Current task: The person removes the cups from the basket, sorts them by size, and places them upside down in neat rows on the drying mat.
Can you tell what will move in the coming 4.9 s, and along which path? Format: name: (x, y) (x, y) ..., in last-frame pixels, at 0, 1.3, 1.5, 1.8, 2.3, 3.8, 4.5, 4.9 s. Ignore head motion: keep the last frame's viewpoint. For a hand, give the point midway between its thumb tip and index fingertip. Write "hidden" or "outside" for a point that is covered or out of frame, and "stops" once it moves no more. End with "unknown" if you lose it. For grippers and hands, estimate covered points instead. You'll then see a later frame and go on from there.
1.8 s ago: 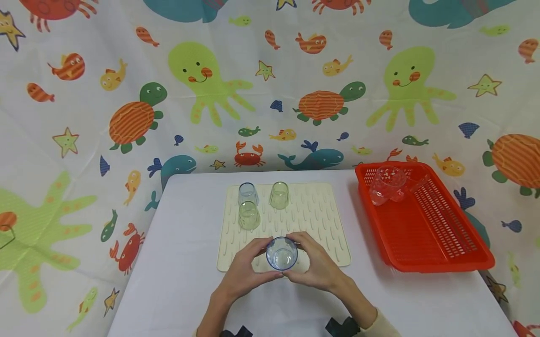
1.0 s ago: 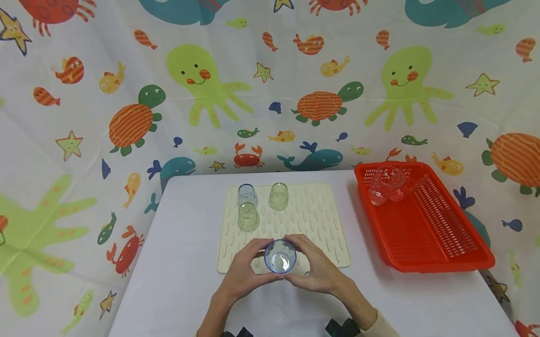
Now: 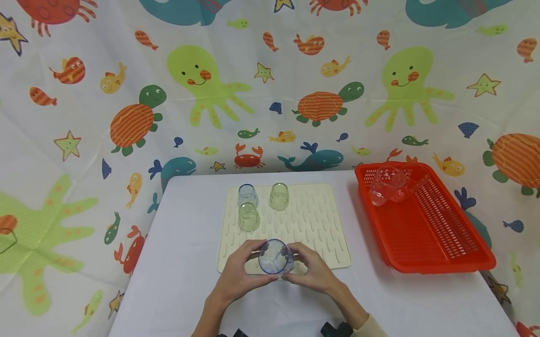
small blue glass: (276, 257) (285, 248) (286, 243) (287, 233) (286, 223) (281, 216) stops
left hand: (269, 261) (232, 265) (227, 265) (223, 266) (219, 265) unknown
right hand: (277, 265) (288, 247) (289, 241) (289, 232) (286, 218) (277, 211) (277, 210) (281, 204)

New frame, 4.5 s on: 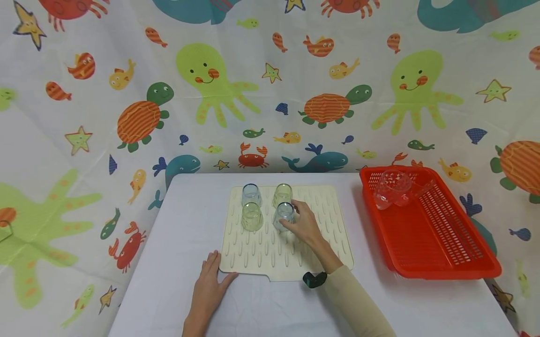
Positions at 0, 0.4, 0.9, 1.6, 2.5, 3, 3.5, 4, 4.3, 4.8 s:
right hand: (281, 210) (285, 205) (299, 194) (335, 176) (384, 170) (396, 174) (399, 180) (397, 181) (395, 182) (394, 184)

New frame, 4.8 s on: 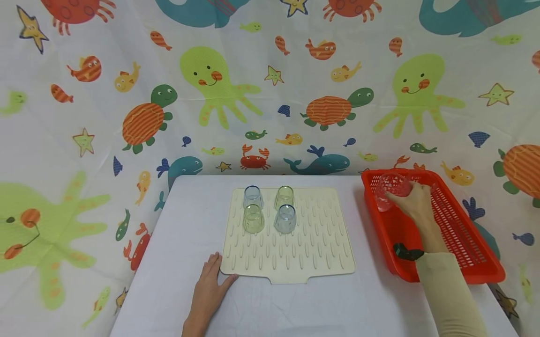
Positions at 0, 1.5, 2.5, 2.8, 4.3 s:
tall clear glass: (391, 192) (388, 188) (376, 183) (365, 190) (304, 220)
right hand: (396, 188) (392, 180) (384, 175) (371, 182) (304, 223)

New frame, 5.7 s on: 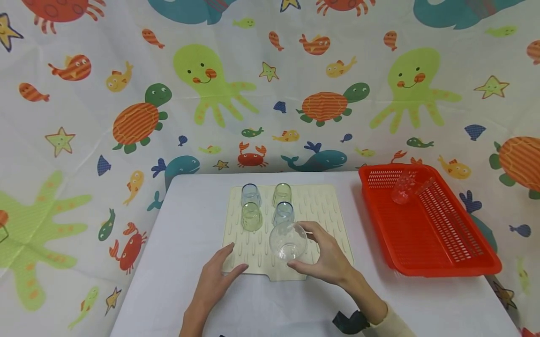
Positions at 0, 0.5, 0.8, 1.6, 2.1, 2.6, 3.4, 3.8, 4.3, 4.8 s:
tall clear glass: (289, 242) (282, 250) (279, 254) (274, 257) (274, 254) (273, 252) (266, 256) (265, 258) (262, 255) (260, 242)
left hand: (235, 256) (258, 260) (265, 258) (268, 259) (268, 255) (266, 252) (238, 260) (235, 264) (242, 268) (229, 266)
right hand: (287, 245) (280, 252) (278, 254) (273, 259) (273, 257) (267, 263) (281, 257) (284, 252) (276, 246) (263, 232)

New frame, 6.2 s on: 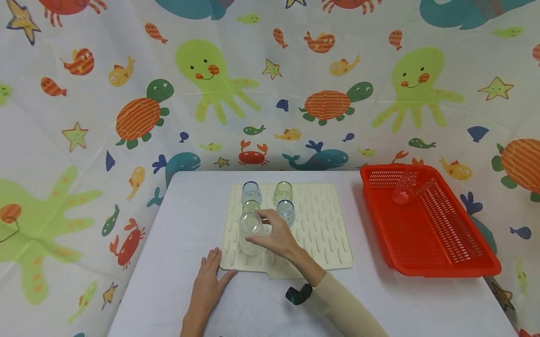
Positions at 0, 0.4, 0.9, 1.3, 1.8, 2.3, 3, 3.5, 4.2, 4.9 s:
right hand: (245, 226) (244, 227) (244, 227) (250, 222) (262, 212) (286, 196) (342, 181) (374, 174) (410, 167) (423, 173)

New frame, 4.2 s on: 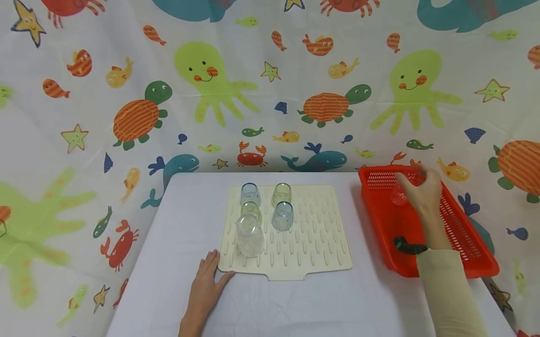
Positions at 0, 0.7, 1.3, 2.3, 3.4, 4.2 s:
tall pink glass: (407, 188) (407, 188) (409, 187) (413, 176) (412, 166) (386, 176)
right hand: (407, 168) (420, 174) (420, 181) (420, 166) (412, 156) (384, 169)

